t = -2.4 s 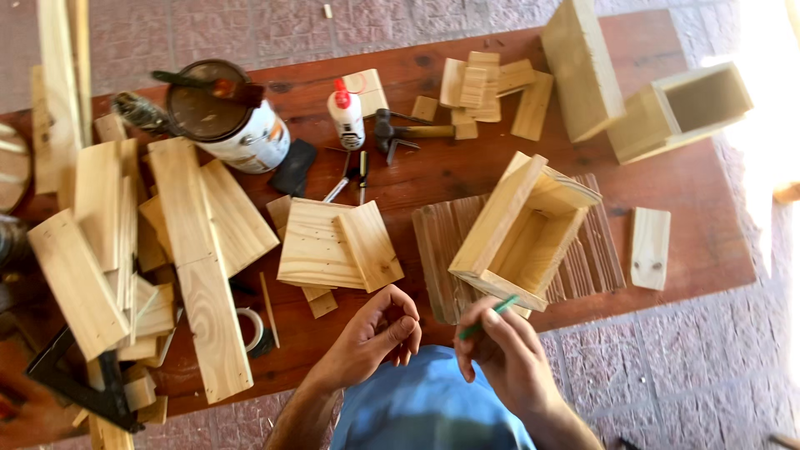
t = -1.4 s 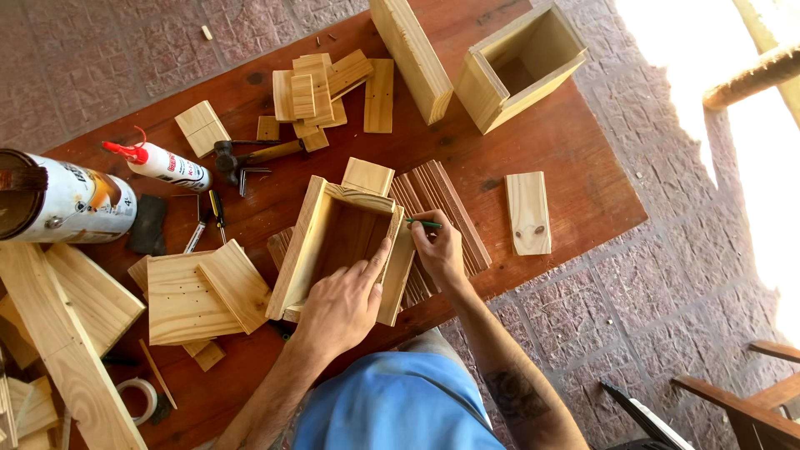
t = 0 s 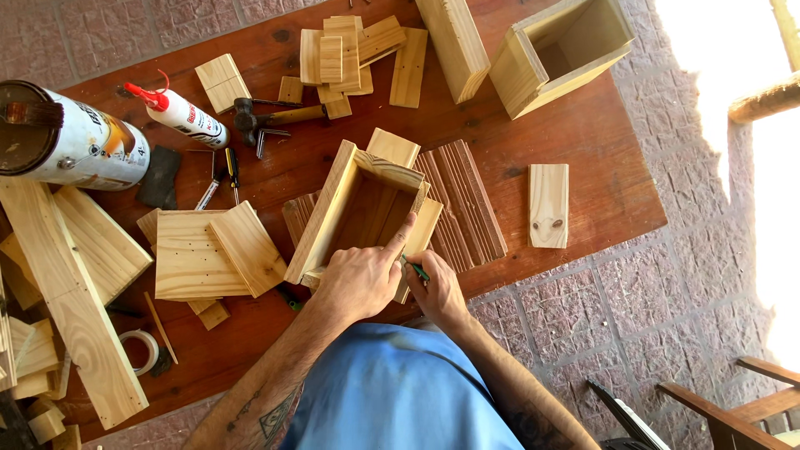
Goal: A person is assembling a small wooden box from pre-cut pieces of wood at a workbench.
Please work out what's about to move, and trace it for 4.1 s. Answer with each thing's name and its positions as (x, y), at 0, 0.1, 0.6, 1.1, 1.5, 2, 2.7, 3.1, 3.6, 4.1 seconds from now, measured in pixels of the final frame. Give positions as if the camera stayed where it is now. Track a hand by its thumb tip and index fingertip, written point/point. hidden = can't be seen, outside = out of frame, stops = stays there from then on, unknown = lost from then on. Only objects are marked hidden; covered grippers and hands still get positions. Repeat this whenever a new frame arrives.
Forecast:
green pencil: (419, 271) (416, 280) (408, 303) (410, 308) (395, 320) (400, 317) (408, 312) (426, 288) (426, 288) (425, 261)
right hand: (407, 267)/(409, 263) (403, 274)/(404, 270) (395, 299)/(407, 302) (392, 302)/(410, 309) (380, 314)/(391, 314) (376, 309)/(389, 316) (397, 304)/(411, 317) (416, 285)/(413, 285) (414, 287)/(408, 284) (419, 260)/(414, 258)

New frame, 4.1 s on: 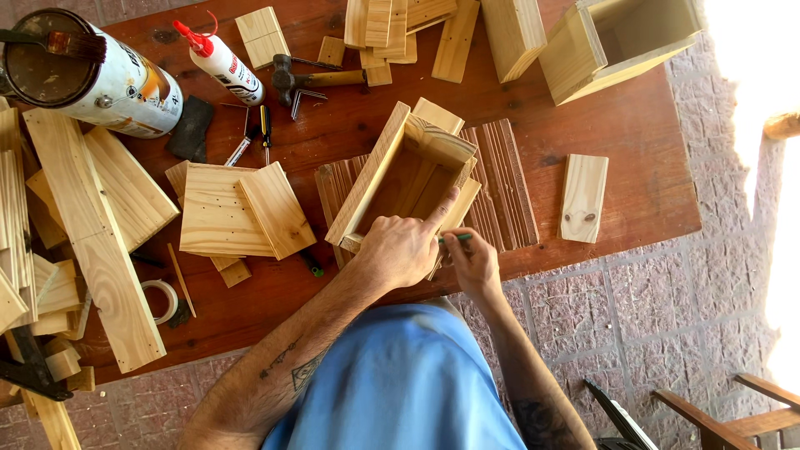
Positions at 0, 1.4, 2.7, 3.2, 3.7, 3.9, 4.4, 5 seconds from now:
open wooden box frame: (402, 183) (297, 182) (398, 189) (398, 186) (416, 191) stops
green pencil: (455, 239) hidden hidden (478, 200) (482, 198) (485, 191) (492, 173) (487, 184)
long pine plank: (410, 171) (410, 171) (410, 171) (410, 171) (414, 195) (409, 194) stops
short pine plank: (451, 217) (433, 222) (430, 216) stops
left hand: (430, 240)/(458, 188) (263, 185)/(244, 186) (366, 182)/(358, 168) (371, 174)/(363, 176) (357, 244)/(352, 208) (353, 240)/(346, 205) (359, 242)/(355, 212) (354, 235)/(350, 218)
right hand: (450, 236)/(444, 234) (441, 250)/(452, 218) (486, 177)/(478, 157) (478, 167)/(471, 157) (477, 164)/(474, 154) (481, 164)/(471, 154) (485, 162)/(475, 156) (485, 166)/(469, 163)

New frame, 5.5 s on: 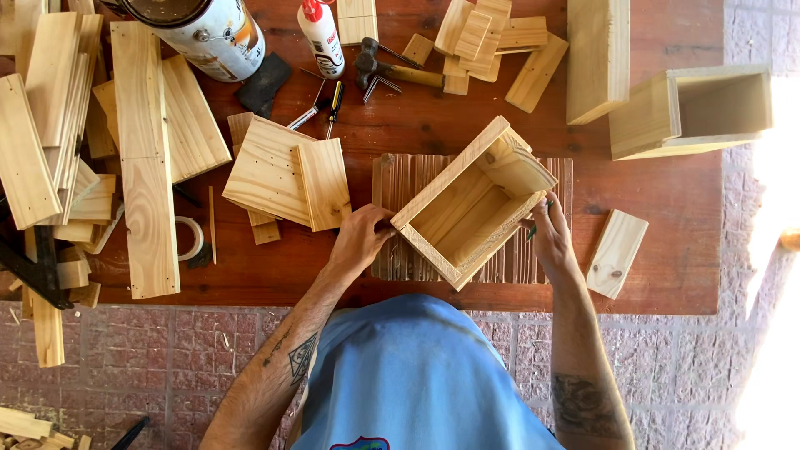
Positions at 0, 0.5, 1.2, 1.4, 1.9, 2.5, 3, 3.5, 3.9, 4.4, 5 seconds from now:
open wooden box frame: (474, 202) (481, 208) (484, 225) (481, 229) (466, 229) (447, 202) (444, 198) (437, 201) (437, 200) (440, 200) (447, 198)
green pencil: (535, 225) (538, 233) hidden hidden hidden (537, 199) stops
long pine plank: (460, 201) (462, 200) (469, 179) (470, 180) (464, 193) (457, 188) (454, 187) (438, 189) (440, 188) (442, 188) (455, 187)
short pine plank: (485, 230) (492, 231) (512, 277) (509, 279) (493, 263) (474, 244) stops
left hand: (396, 228)/(397, 215) (392, 231)/(398, 226) (428, 184)/(436, 188) (429, 184)/(436, 186) (425, 193)/(434, 189) (442, 146)/(427, 158) (444, 155)/(427, 164) (376, 181)/(369, 184) (373, 187)/(367, 190) (373, 190)/(366, 192) (432, 161)/(415, 166)
right hand: (545, 199)/(529, 188) (552, 209)/(544, 201) (546, 217)/(541, 207) (546, 216)/(530, 223) (542, 226)/(531, 199) (528, 195)/(517, 180) (527, 187)/(514, 177) (527, 194)/(518, 187) stops

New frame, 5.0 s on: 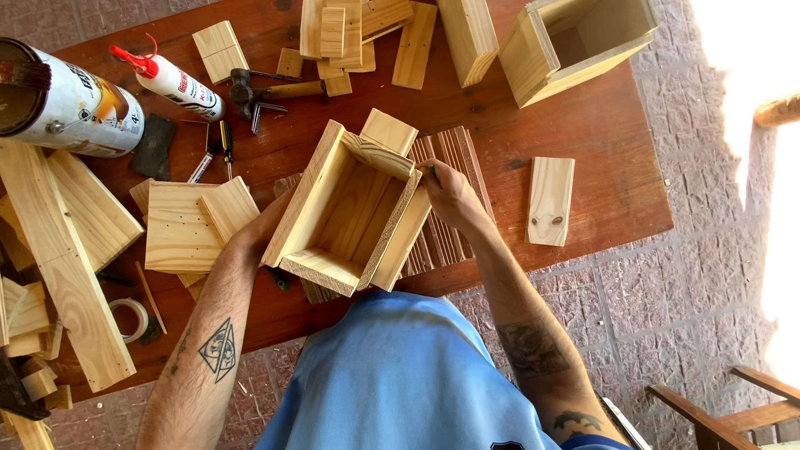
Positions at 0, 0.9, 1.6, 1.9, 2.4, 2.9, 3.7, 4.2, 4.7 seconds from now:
open wooden box frame: (341, 209) (359, 204) (358, 215) (361, 222) (357, 224) (356, 213) (355, 220) stops
green pencil: (432, 175) (440, 137) (372, 142) (373, 148) (408, 168) (415, 172) (419, 179) (373, 150) (401, 164)
left hand: (295, 183)/(300, 187) (376, 221)/(313, 149) (400, 252)/(344, 209) (405, 254)/(351, 211) (407, 261)/(346, 210) (400, 251)/(345, 207) (402, 259)/(342, 211) (404, 268)/(347, 208) (407, 261)/(347, 208)
right hand: (426, 175)/(415, 173) (439, 132)/(426, 137) (369, 143)/(363, 143) (369, 149)/(364, 150) (407, 168)/(401, 171) (412, 174)/(406, 174) (417, 181)/(414, 181) (375, 154)/(362, 146) (396, 169)/(392, 166)

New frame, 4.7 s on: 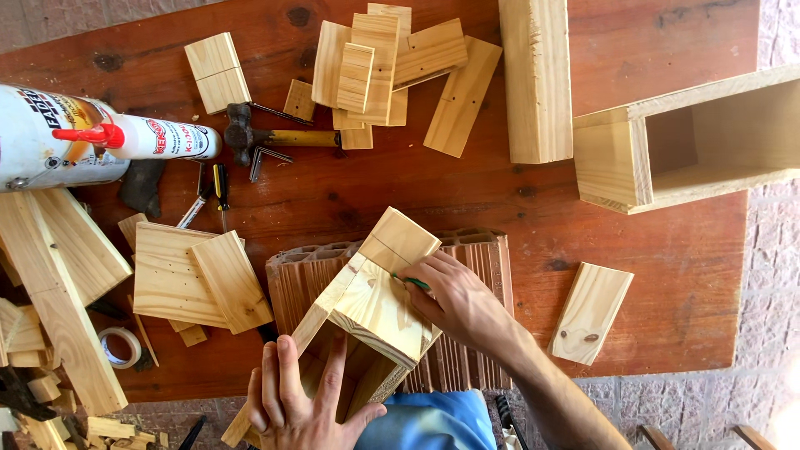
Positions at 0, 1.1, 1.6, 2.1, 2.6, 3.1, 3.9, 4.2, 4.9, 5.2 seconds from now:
open wooden box frame: (340, 350) (342, 354) (333, 358) (333, 358) (369, 333) (356, 338) (346, 342) (348, 343) (350, 339) (356, 335)
green pencil: (411, 281) (506, 300) (538, 339) (516, 367) (460, 334) (441, 339) (447, 321) (446, 322) (439, 333) (452, 326)
left hand: (399, 400)/(335, 339) (381, 403)/(340, 340) outside/(142, 435) (269, 385)/(282, 367) (299, 342)/(309, 318) (283, 358)/(298, 330) (270, 378)/(272, 345) (272, 374)/(276, 342) (284, 368)/(290, 334) (285, 367)/(291, 335)
right hand: (403, 292)/(401, 278) (504, 306)/(501, 299) (536, 335)/(526, 352) (513, 340)/(511, 372) (449, 313)/(463, 321) (424, 324)/(441, 318) (431, 311)/(447, 304) (432, 314)/(447, 308) (424, 325)/(445, 314) (438, 315)/(454, 308)

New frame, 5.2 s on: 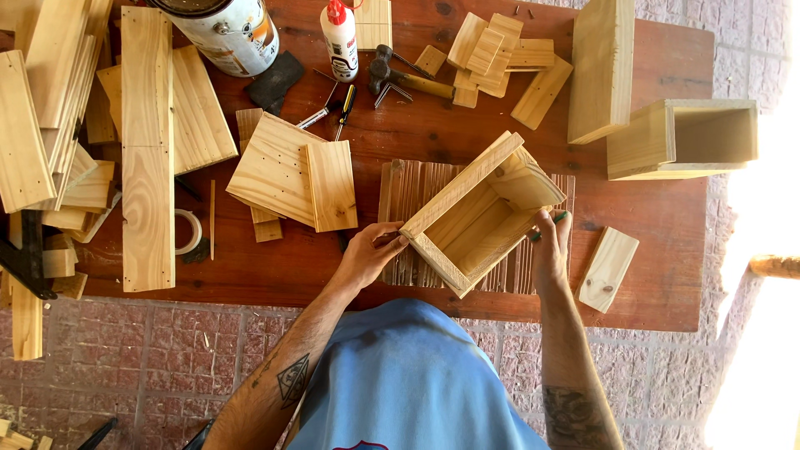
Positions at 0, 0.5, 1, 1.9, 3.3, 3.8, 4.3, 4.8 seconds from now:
open wooden box frame: (482, 214) (483, 215) (485, 213) (484, 214) (486, 214) (486, 217) (492, 228) (484, 216)
green pencil: (549, 226) (549, 228) (550, 228) (550, 229) (553, 230) (551, 232) (570, 232) hidden
left hand: (408, 237)/(402, 225) (411, 239)/(404, 226) (398, 239)/(405, 226) (395, 235)/(406, 224) (390, 234)/(403, 224) (398, 234)/(404, 225) (396, 226)/(410, 228) (410, 209)/(429, 201)
right hand: (545, 210)/(547, 217) (546, 215)/(548, 220) (546, 215)/(550, 221) (545, 215)/(547, 221) (548, 213)/(551, 223) (551, 218)/(554, 226) (556, 229)/(562, 212) (545, 222)/(557, 206)

